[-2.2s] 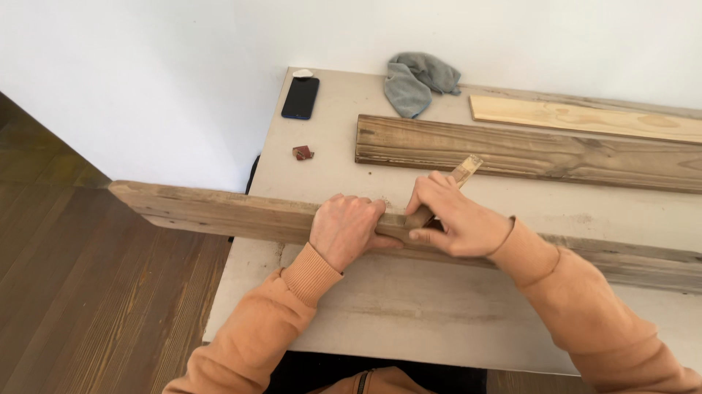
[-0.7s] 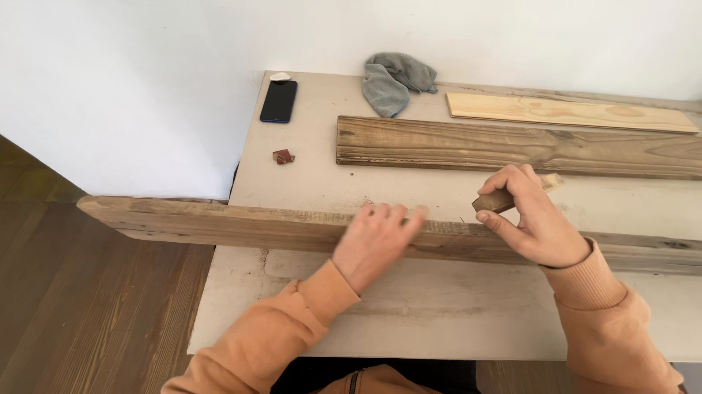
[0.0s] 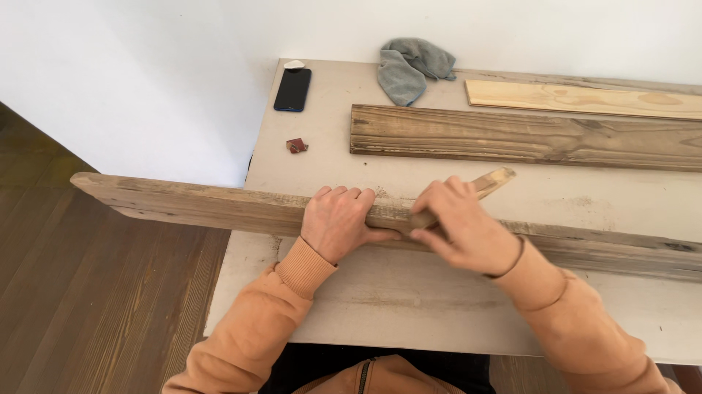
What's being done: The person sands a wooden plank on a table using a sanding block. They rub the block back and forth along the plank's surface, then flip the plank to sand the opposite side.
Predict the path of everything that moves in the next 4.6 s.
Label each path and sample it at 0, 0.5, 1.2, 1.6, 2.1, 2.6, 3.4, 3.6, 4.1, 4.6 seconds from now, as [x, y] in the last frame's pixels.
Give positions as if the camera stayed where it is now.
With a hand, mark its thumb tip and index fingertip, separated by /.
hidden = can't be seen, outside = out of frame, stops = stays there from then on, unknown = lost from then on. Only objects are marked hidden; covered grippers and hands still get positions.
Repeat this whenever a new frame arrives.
wooden sanding block: [463, 196] [444, 187] [420, 190] [421, 184] [415, 189] [425, 182] [425, 182] [423, 195] [436, 193] [418, 181]
left hand: [394, 240]/[360, 212] [394, 236]/[361, 212] [384, 234]/[359, 215] [386, 235]/[358, 213] [378, 227]/[360, 211] [389, 235]/[362, 212] [386, 234]/[360, 214] [382, 228]/[358, 211] [394, 238]/[360, 214] [390, 233]/[360, 210]
right hand: [414, 235]/[414, 212] [396, 228]/[403, 204] [379, 247]/[384, 223] [381, 244]/[388, 216] [379, 254]/[385, 225] [384, 235]/[391, 206] [383, 238]/[393, 212] [382, 256]/[388, 228] [399, 249]/[407, 221] [381, 236]/[387, 207]

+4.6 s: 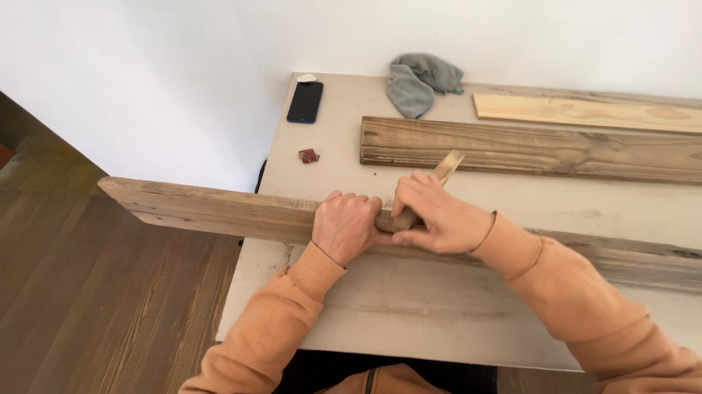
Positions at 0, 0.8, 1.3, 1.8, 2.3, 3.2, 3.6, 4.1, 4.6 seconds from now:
wooden sanding block: [428, 190] [474, 196] [455, 204] [445, 196] [445, 194] [442, 195] [445, 202] [474, 197] [471, 196]
left hand: [400, 241]/[371, 219] [417, 255]/[392, 223] [411, 251]/[396, 223] [403, 240]/[394, 220] [411, 248]/[395, 222] [413, 244]/[394, 224] [399, 229]/[391, 222] [414, 253]/[396, 220] [415, 249]/[398, 216]
right hand: [391, 244]/[397, 216] [438, 243]/[442, 218] [419, 262]/[425, 235] [413, 253]/[417, 227] [415, 246]/[421, 220] [413, 243]/[419, 220] [414, 260]/[419, 237] [440, 242]/[446, 219] [439, 247]/[444, 221]

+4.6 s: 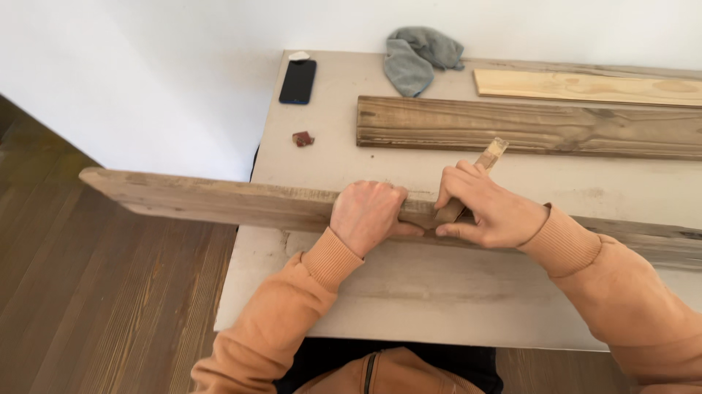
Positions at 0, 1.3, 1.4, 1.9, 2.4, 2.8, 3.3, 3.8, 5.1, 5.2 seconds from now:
wooden sanding block: [471, 182] [432, 179] [426, 187] [422, 180] [410, 179] [407, 182] [427, 180] [436, 180] [452, 185] [433, 188]
long weathered plank with rounded end: [382, 217] [369, 220] stops
left hand: [412, 237]/[395, 204] [379, 242]/[358, 208] [379, 244]/[359, 210] [378, 243]/[358, 209] [378, 238]/[359, 208] [376, 236]/[359, 210] [380, 241]/[356, 209] stops
right hand: [437, 235]/[442, 209] [396, 233]/[401, 206] [388, 244]/[391, 215] [390, 233]/[394, 207] [378, 239]/[381, 208] [375, 242]/[377, 211] [393, 237]/[397, 207] [403, 236]/[408, 206] [417, 238]/[421, 212] [396, 239]/[401, 213]

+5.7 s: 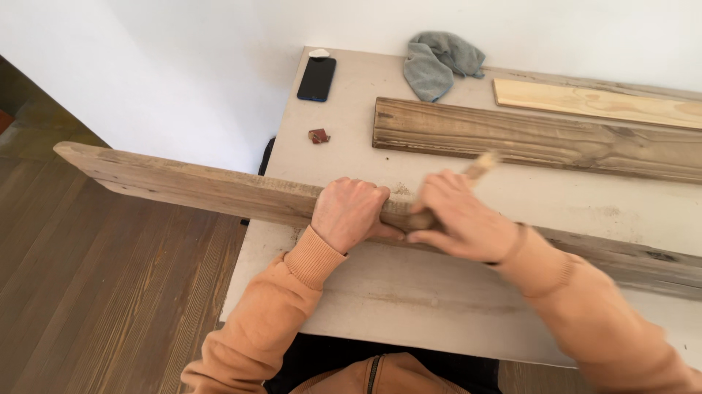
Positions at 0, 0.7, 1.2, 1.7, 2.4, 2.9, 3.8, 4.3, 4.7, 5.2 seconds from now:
wooden sanding block: [452, 192] [392, 177] [403, 177] [428, 190] [521, 222] [451, 203] [444, 194] [444, 196] [453, 193] [467, 222]
left hand: [394, 242]/[376, 206] [356, 231]/[340, 198] [357, 230]/[337, 200] [364, 233]/[339, 201] [368, 234]/[330, 208] [451, 225]/[447, 177] [432, 193]/[427, 168] [435, 195]/[436, 157] [443, 212]/[426, 153] [401, 238]/[375, 208]
right hand: [408, 239]/[414, 214] [348, 234]/[355, 204] [359, 228]/[365, 200] [386, 242]/[393, 215] [489, 234]/[465, 209] [459, 207]/[439, 174] [451, 211]/[426, 166] [434, 230]/[431, 163] [452, 201]/[432, 176] [436, 216]/[420, 195]

